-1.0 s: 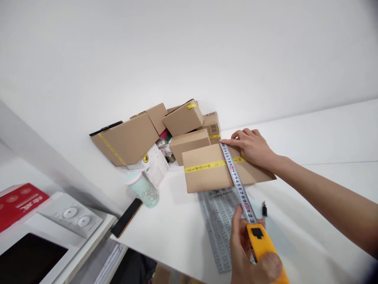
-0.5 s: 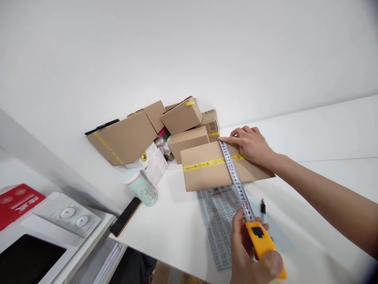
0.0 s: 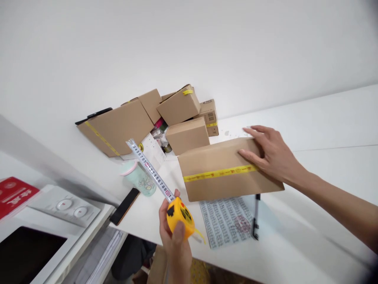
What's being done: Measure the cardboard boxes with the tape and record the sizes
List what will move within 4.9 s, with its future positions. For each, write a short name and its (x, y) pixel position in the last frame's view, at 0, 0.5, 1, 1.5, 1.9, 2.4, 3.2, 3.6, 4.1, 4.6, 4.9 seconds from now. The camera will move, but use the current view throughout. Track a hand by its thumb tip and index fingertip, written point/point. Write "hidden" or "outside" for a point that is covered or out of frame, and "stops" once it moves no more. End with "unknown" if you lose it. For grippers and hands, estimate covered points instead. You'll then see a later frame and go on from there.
yellow tape measure: (180, 219) (180, 190) (211, 235) (239, 264) (205, 191) (197, 152) (260, 149) stops
cardboard box with yellow tape stripe: (227, 170) (210, 155) (288, 161) stops
black and clear pen: (256, 215) (256, 215) (256, 215) (256, 215) (256, 215) (252, 212) outside outside outside outside outside
left hand: (181, 220)/(171, 200) (183, 187)/(175, 179) (221, 252)/(207, 207) outside/(223, 215) (220, 208)/(193, 165) (202, 158)/(200, 144) outside/(274, 226) outside/(312, 244) outside/(312, 238) outside outside
right hand: (242, 150)/(241, 131) (232, 155)/(235, 143) (273, 125)/(251, 125) (286, 185)/(279, 199) (262, 197)/(247, 192) (270, 199)/(268, 205) (376, 248)/outside (362, 253)/(367, 261) (356, 259)/(364, 266) (357, 259)/outside (357, 267)/outside

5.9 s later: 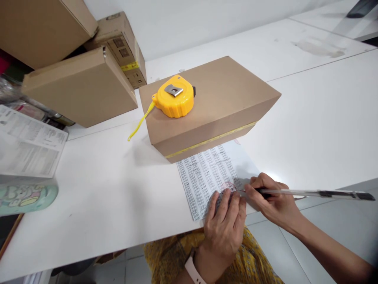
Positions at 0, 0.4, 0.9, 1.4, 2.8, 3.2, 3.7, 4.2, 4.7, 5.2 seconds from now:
black and clear pen: (306, 193) (306, 193) (307, 194) (307, 194) (306, 191) (311, 185) (307, 188) (305, 187) (325, 188) (256, 168)
left hand: (241, 214)/(244, 199) (240, 213)/(243, 198) (242, 214)/(244, 200) (241, 212)/(243, 199) (241, 212)/(244, 199) (241, 213)/(243, 199) (242, 212)/(243, 198) (242, 212)/(243, 198) (242, 211)/(243, 198) (228, 203)/(227, 186)
right hand: (245, 186)/(255, 195) (244, 186)/(255, 194) (245, 185)/(255, 194) (246, 185)/(256, 194) (246, 183)/(259, 194) (249, 180)/(255, 185) (249, 181)/(260, 192) (250, 181)/(260, 192) (258, 174)/(265, 181) (274, 153)/(260, 140)

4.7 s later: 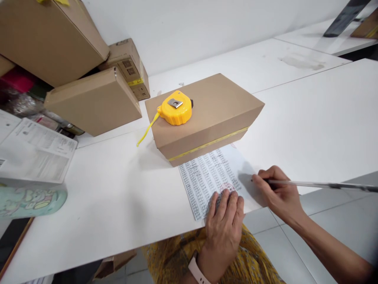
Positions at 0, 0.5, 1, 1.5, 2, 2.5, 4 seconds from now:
yellow tape measure: (176, 108) (176, 108) (175, 105) (246, 159) (111, 130) (131, 129) (220, 155)
black and clear pen: (313, 185) (253, 170) stops
left hand: (241, 211)/(241, 198) (225, 198)/(223, 182) (192, 113)/(163, 89) (296, 176)/(244, 134) (86, 114)/(111, 121) (109, 116)/(128, 124) (228, 142)/(222, 140)
right hand: (254, 175)/(260, 181) (267, 156)/(254, 144) (273, 151)/(265, 142) (316, 170)/(271, 170) (248, 73)/(258, 77) (230, 89)/(232, 97) (193, 63)/(188, 74)

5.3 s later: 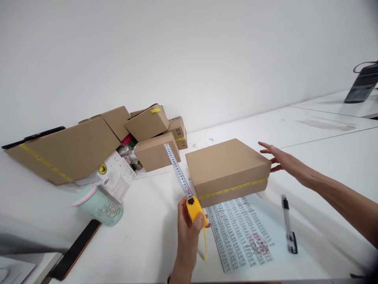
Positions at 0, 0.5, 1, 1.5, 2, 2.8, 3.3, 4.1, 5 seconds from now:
yellow tape measure: (196, 211) (194, 176) (231, 199) (240, 210) (237, 212) (239, 277) (243, 278) (196, 155) (199, 151)
cardboard box with yellow tape stripe: (228, 170) (224, 154) (216, 163) stops
black and clear pen: (289, 223) (289, 223) (289, 223) (289, 223) (289, 223) (289, 223) (289, 223) (289, 223) (331, 233)
left hand: (200, 210)/(190, 200) (202, 172)/(192, 165) (239, 197)/(232, 186) (252, 213)/(236, 192) (246, 215)/(232, 194) outside/(227, 243) outside/(235, 250) (205, 166)/(196, 143) outside/(273, 250)
right hand: (269, 145)/(257, 143) (237, 126)/(239, 136) (237, 132)/(221, 126) (235, 132)/(220, 131) (234, 132)/(223, 129) (246, 165)/(237, 160) (280, 167)/(274, 164) (271, 202)/(279, 200) (300, 221)/(290, 233)

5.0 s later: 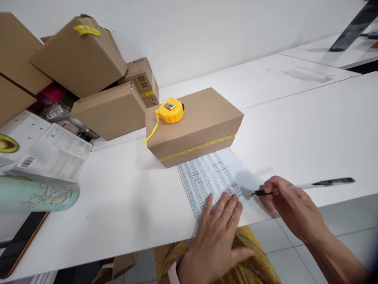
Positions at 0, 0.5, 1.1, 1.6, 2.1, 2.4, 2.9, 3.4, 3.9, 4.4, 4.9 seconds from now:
black and clear pen: (301, 187) (272, 174) (272, 178) (273, 180) (272, 180) (273, 178) (271, 179) (273, 178) (273, 178) (276, 179) (278, 178)
left hand: (256, 253)/(242, 204) (239, 223)/(234, 197) (240, 223)/(234, 198) (237, 220)/(233, 197) (235, 220)/(233, 198) (235, 220)/(233, 198) (236, 221)/(233, 198) (237, 221)/(233, 198) (236, 221)/(233, 198) stops
right hand: (277, 180)/(261, 189) (234, 182)/(238, 185) (233, 182)/(239, 186) (235, 183)/(243, 191) (234, 184)/(242, 192) (235, 182)/(243, 191) (233, 182)/(243, 191) (233, 182)/(244, 190) (233, 181)/(245, 190) stops

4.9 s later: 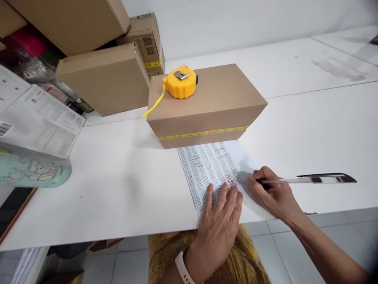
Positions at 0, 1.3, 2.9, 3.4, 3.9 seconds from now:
yellow tape measure: (181, 82) (181, 82) (142, 67) (131, 97) (135, 100)
black and clear pen: (300, 181) (305, 187) (259, 174) stops
left hand: (239, 215)/(241, 193) (246, 222)/(241, 195) (123, 23)/(137, 44) unknown
right hand: (247, 177)/(255, 186) (263, 164)/(263, 161) (277, 21)/(277, 50) (245, 77)/(244, 94) unknown

